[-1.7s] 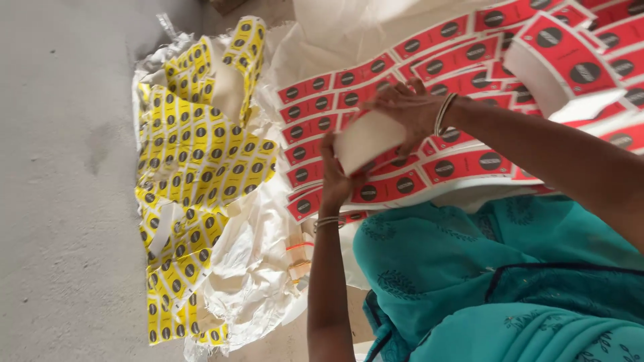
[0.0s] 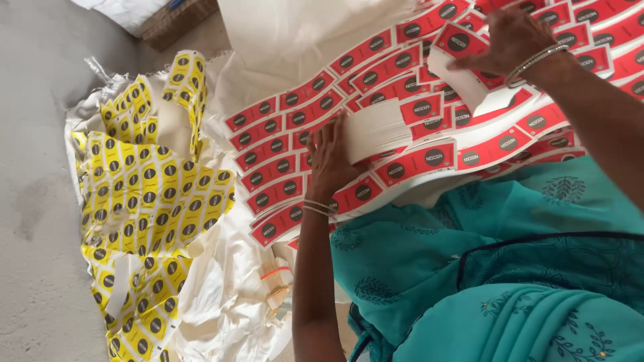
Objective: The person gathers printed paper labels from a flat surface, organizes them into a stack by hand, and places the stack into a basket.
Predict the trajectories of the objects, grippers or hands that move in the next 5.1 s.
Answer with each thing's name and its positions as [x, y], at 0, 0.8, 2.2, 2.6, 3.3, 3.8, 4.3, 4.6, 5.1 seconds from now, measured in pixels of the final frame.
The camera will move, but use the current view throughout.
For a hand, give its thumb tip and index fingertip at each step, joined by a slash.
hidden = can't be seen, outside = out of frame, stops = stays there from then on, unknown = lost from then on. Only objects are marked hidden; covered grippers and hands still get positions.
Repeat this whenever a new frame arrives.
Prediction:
thick stack of red labels: [376, 131] [381, 132] [367, 135] [353, 139] [362, 141] [384, 132] [385, 134] [383, 134] [383, 139]
left hand: [373, 169]/[340, 111] [377, 170]/[348, 116] [345, 154]/[304, 118] [336, 139]/[312, 124] [376, 186]/[339, 114] [374, 190]/[350, 109] [374, 181]/[344, 110] [376, 179]/[344, 112] [380, 188]/[346, 114]
right hand: [452, 72]/[488, 24] [409, 74]/[428, 32] [367, 106]/[362, 87] [385, 163]/[349, 105] [392, 169]/[345, 121] [367, 88]/[362, 78] [367, 101]/[370, 97] [364, 97]/[364, 90] [381, 72]/[386, 62]

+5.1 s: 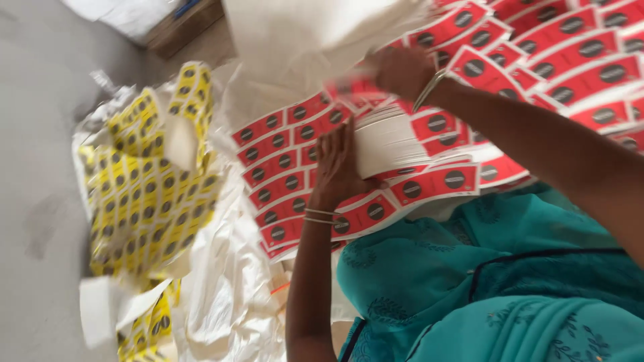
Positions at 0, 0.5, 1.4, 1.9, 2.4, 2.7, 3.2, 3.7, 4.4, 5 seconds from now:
thick stack of red labels: [387, 144] [382, 138] [373, 142] [352, 152] [379, 175] [477, 184] [528, 189] [499, 179] [516, 212] [617, 192]
loose pile of red labels: [485, 77] [468, 81] [461, 77] stops
red rubber band: hidden hidden hidden hidden hidden hidden [604, 150] [583, 149] [534, 204] [600, 174]
left hand: [385, 192]/[350, 119] [375, 188]/[350, 114] [372, 179]/[354, 119] [353, 188]/[337, 126] [420, 183]/[388, 147] [482, 191]/[478, 180] [485, 195]/[515, 181] [464, 179]/[547, 159] [507, 215]/[503, 199] [611, 217]/[589, 167]
right hand: [384, 76]/[389, 66] [481, 86]/[500, 75] [414, 126]/[423, 88] outside outside outside [602, 169]/[604, 158] [632, 142]/[636, 115] [575, 216]/[548, 200] [618, 192]/[613, 178]

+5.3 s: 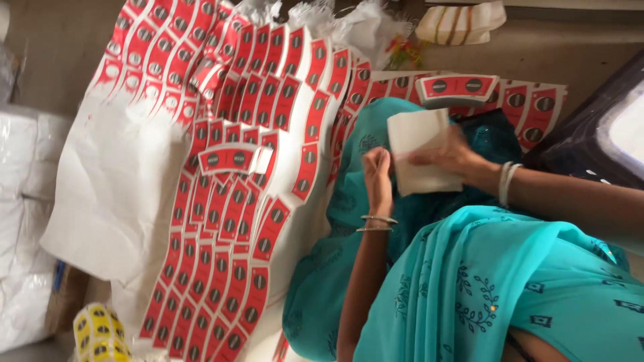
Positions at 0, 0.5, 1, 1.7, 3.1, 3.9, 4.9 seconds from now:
thick stack of red labels: [423, 151] [474, 120] outside outside outside hidden hidden
curved stack of red labels: [457, 88] [457, 88] [457, 88] [457, 88] [457, 88] [511, 99] [491, 76]
red rubber band: [404, 156] [472, 127] outside hidden hidden hidden hidden
left hand: [395, 155]/[382, 146] [462, 119]/[439, 91] outside [488, 98]/[475, 89] [477, 137]/[468, 119] [473, 187]/[470, 171] [445, 223]/[435, 196]
right hand: [408, 162]/[432, 131] [461, 130]/[483, 67] outside outside [603, 43]/outside [507, 110]/[495, 82] [480, 85]/[472, 71]

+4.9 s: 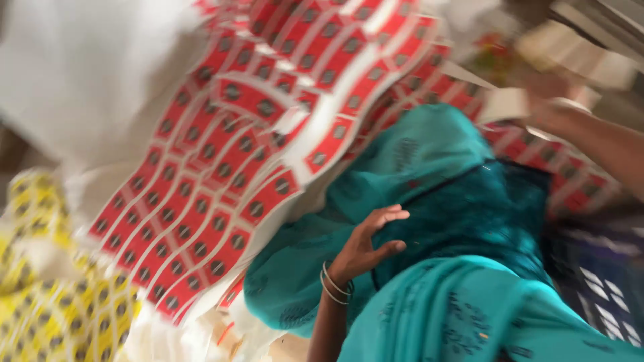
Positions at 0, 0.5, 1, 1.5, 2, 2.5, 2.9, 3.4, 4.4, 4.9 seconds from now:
curved stack of red labels: [508, 105] [339, 47] [208, 86] [211, 84] [206, 105] [197, 96] [151, 169] [179, 186] [172, 186] [177, 184]
left hand: [403, 247]/[405, 216] [196, 140]/[205, 127] [195, 100]/[227, 87] [212, 76]/[226, 82] [193, 103]/[220, 84] [206, 85]/[200, 67] [180, 185]/[158, 167] [221, 207]/[139, 183] [221, 220]/[150, 156] [220, 215]/[146, 159]
right hand: [493, 109]/[493, 92] [352, 37]/[348, 35] [205, 77]/[224, 82] [206, 34]/[230, 43] [215, 46]/[251, 76] [212, 65]/[219, 53] [194, 166]/[126, 119] [203, 188]/[150, 139] [220, 91]/[203, 69] [186, 137]/[170, 78]

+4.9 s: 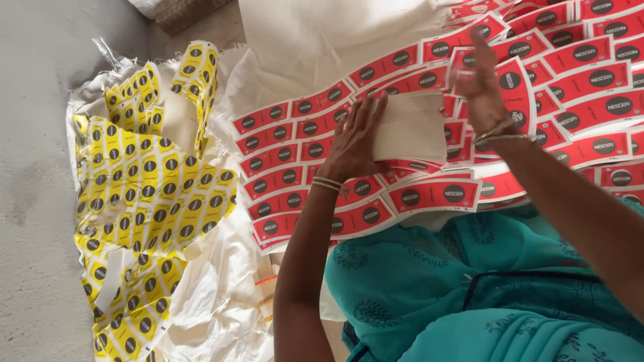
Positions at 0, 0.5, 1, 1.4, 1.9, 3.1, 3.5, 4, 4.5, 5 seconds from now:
curved stack of red labels: [411, 129] [398, 121] [392, 123] [398, 131] [395, 126] [514, 202] [520, 218] [546, 231] [581, 220] [555, 206]
left hand: [391, 177]/[384, 94] [397, 157]/[370, 86] [351, 127]/[351, 99] [395, 191]/[352, 103] [374, 193]/[328, 135] [486, 192]/[507, 200] [491, 199]/[513, 206] [510, 200]/[541, 200] [548, 178]/[585, 175] [529, 165]/[573, 154]
right hand: [444, 96]/[462, 44] [419, 165]/[376, 102] [412, 169]/[374, 110] [417, 175]/[399, 100] [421, 162]/[387, 105] outside outside outside outside [632, 188]/[621, 191]

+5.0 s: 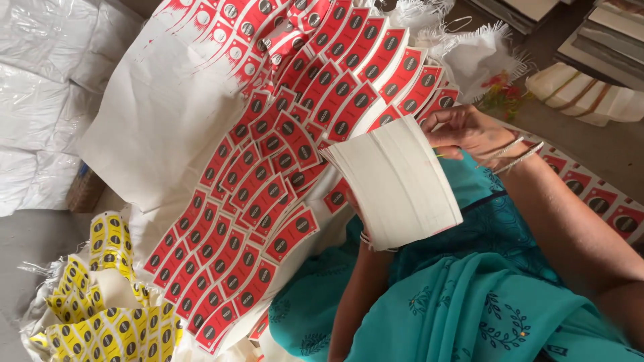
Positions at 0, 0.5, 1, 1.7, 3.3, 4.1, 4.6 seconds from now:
curved stack of red labels: [394, 183] [361, 196] [416, 250] [401, 218] outside outside outside
yellow rubber band: [439, 155] [393, 115] [371, 188] [452, 202] hidden outside hidden
left hand: [357, 167]/[380, 138] [347, 169]/[380, 137] [361, 213]/[396, 189] [363, 213]/[393, 197] outside [545, 206]/[534, 184] [523, 201]/[517, 180]
right hand: [426, 141]/[426, 144] [387, 104]/[373, 85] [404, 181]/[323, 200] [509, 225]/[408, 228] outside outside outside

